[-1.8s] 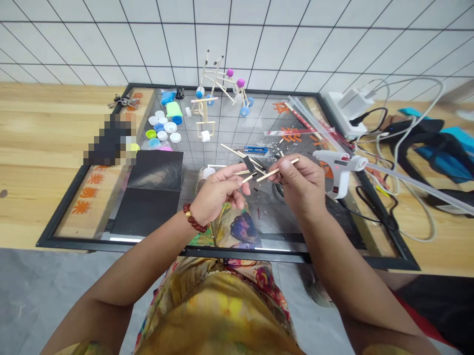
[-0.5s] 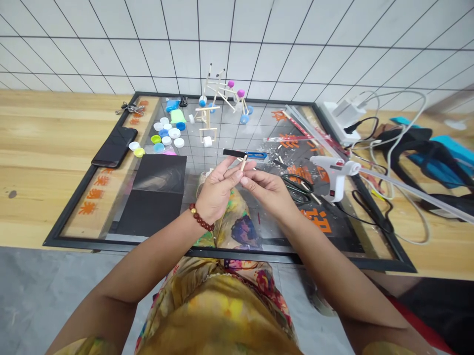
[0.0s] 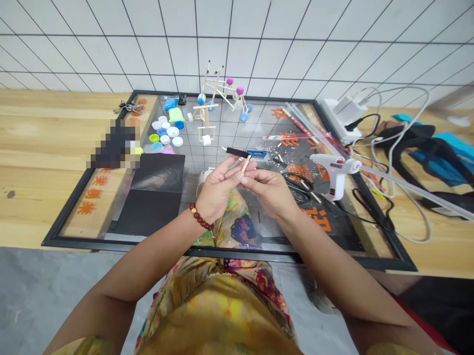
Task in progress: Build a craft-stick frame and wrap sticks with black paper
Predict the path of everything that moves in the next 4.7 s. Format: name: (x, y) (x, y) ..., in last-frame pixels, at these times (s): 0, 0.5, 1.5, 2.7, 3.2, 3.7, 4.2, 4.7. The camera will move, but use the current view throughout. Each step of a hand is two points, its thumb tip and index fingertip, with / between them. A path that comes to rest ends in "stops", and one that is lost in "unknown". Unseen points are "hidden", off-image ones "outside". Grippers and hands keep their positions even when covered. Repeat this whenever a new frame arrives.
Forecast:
short wooden stick: (245, 166) (243, 172) (243, 175) (237, 177) (242, 174) stops
black paper strip: (237, 153) (235, 164) (236, 167) (233, 168) (237, 166) stops
left hand: (248, 171)/(244, 156) (229, 162)/(241, 159) (231, 165)/(240, 165) (233, 167)/(238, 166) (233, 169)/(238, 164) (232, 168)/(235, 166) (233, 169)/(237, 167) (243, 173)/(241, 167)
right hand: (239, 179)/(240, 180) (241, 186)/(244, 190) (244, 188)/(248, 189) (232, 186)/(242, 188) (236, 183)/(247, 188) (239, 182)/(249, 185) (242, 183)/(249, 186) (245, 182)/(251, 188)

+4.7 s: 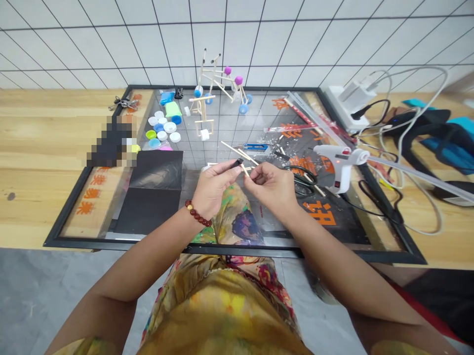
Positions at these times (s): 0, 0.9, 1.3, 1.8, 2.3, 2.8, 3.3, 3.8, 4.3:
short wooden stick: (245, 171) (242, 172) (243, 170) (245, 169) (245, 171) (239, 176) (239, 179) (236, 170) hidden
black paper strip: (238, 163) (237, 164) (236, 165) (239, 165) (239, 168) (238, 165) (238, 165) (241, 164) (246, 172)
left hand: (243, 168)/(240, 162) (241, 167)/(239, 164) (235, 171)/(239, 163) (235, 171)/(243, 163) (245, 172)/(248, 164) (246, 169)/(240, 164) (246, 169)/(240, 162) (245, 177)/(228, 148) (245, 177)/(252, 161)
right hand: (246, 177)/(252, 183) (243, 178)/(242, 181) (246, 176)/(244, 180) (248, 175)/(244, 177) (247, 178)/(242, 178) (234, 184)/(237, 184) (246, 171)/(246, 173) (249, 171)/(251, 167) (243, 179)/(247, 175)

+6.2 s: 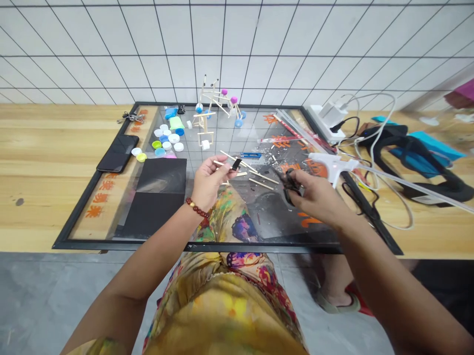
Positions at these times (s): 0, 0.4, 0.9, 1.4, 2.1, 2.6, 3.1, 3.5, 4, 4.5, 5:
short wooden stick: (222, 165) (225, 165) (223, 164) (226, 167) (234, 171) stops
black paper strip: (236, 164) (240, 165) (237, 163) (240, 167) (247, 173) (247, 176) (250, 172) (250, 178) (251, 176) (248, 179) (245, 174)
black scissors: hidden (275, 187) (268, 188) (269, 190) (270, 196) (270, 195) (273, 199) (275, 198) (275, 201) (276, 206) (272, 205)
left hand: (232, 164)/(226, 160) (238, 165)/(228, 160) (235, 163)/(226, 159) (237, 167)/(230, 161) (244, 172)/(239, 165) (246, 174)/(240, 165) (248, 174)/(241, 165) (249, 177)/(242, 164) (249, 178)/(241, 163) (250, 181)/(242, 162) (243, 176)/(236, 156)

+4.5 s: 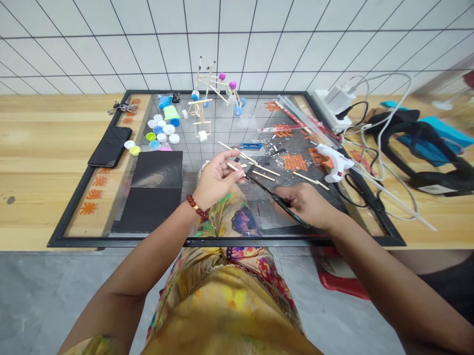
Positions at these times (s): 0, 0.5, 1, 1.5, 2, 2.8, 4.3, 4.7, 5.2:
short wooden stick: (236, 169) (233, 166) (235, 170) (239, 175) (232, 167) (219, 157) (239, 163) stops
black paper strip: (247, 172) (244, 167) (243, 170) (242, 169) (242, 167) (233, 159) (236, 159) stops
black scissors: (277, 199) (273, 197) (258, 201) stops
white hot glue gun: (335, 161) (335, 161) (335, 161) (339, 158) (348, 143) (333, 146) stops
left hand: (249, 173)/(241, 154) (242, 169)/(234, 148) (241, 173)/(241, 155) (244, 178)/(248, 162) (240, 168)/(234, 151) (231, 158)/(221, 141) (235, 158)/(229, 153) (243, 163)/(236, 157) (242, 164)/(233, 157)
right hand: (272, 204)/(291, 206) (273, 203)/(283, 200) (274, 200)/(271, 199) (325, 165)/(343, 181) (338, 157)/(350, 160) (316, 164)/(336, 160) (244, 160)/(247, 160) (243, 166)/(242, 168) (241, 168)/(241, 170)

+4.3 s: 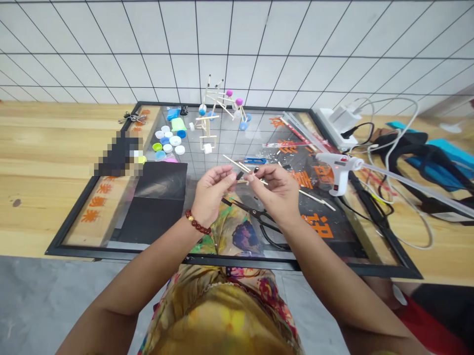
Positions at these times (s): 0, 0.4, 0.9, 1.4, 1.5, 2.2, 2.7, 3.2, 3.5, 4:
left hand: (240, 175)/(233, 169) (248, 181)/(240, 174) (246, 182)/(237, 173) (245, 180)/(236, 173) (245, 180)/(235, 172) (245, 182)/(233, 168) (244, 181)/(233, 169) (243, 178)/(233, 167) (242, 181)/(232, 165) (244, 182)/(234, 168)
right hand: (248, 177)/(251, 177) (247, 183)/(246, 185) (245, 185)/(245, 186) stops

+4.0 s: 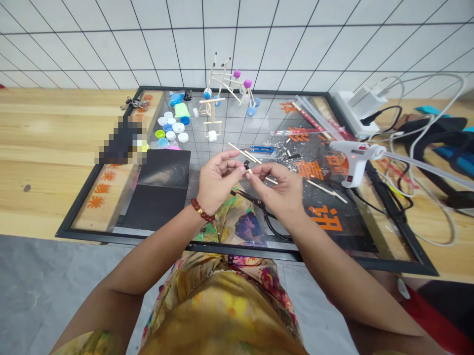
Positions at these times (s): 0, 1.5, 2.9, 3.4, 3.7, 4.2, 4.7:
short wooden stick: (249, 172) (249, 171) (253, 169) (252, 175) (251, 179) (250, 178) (250, 183)
left hand: (250, 170)/(240, 155) (246, 171)/(238, 156) (245, 172)/(243, 149) (252, 167)/(251, 166) (255, 169)/(250, 169) (256, 169)/(253, 169) (261, 175)/(249, 163)
right hand: (249, 175)/(249, 177) (248, 175)/(249, 176) (248, 173)/(252, 174) (246, 175)/(249, 174) (245, 176)/(247, 176) (257, 166)/(255, 163) (254, 170)/(254, 171)

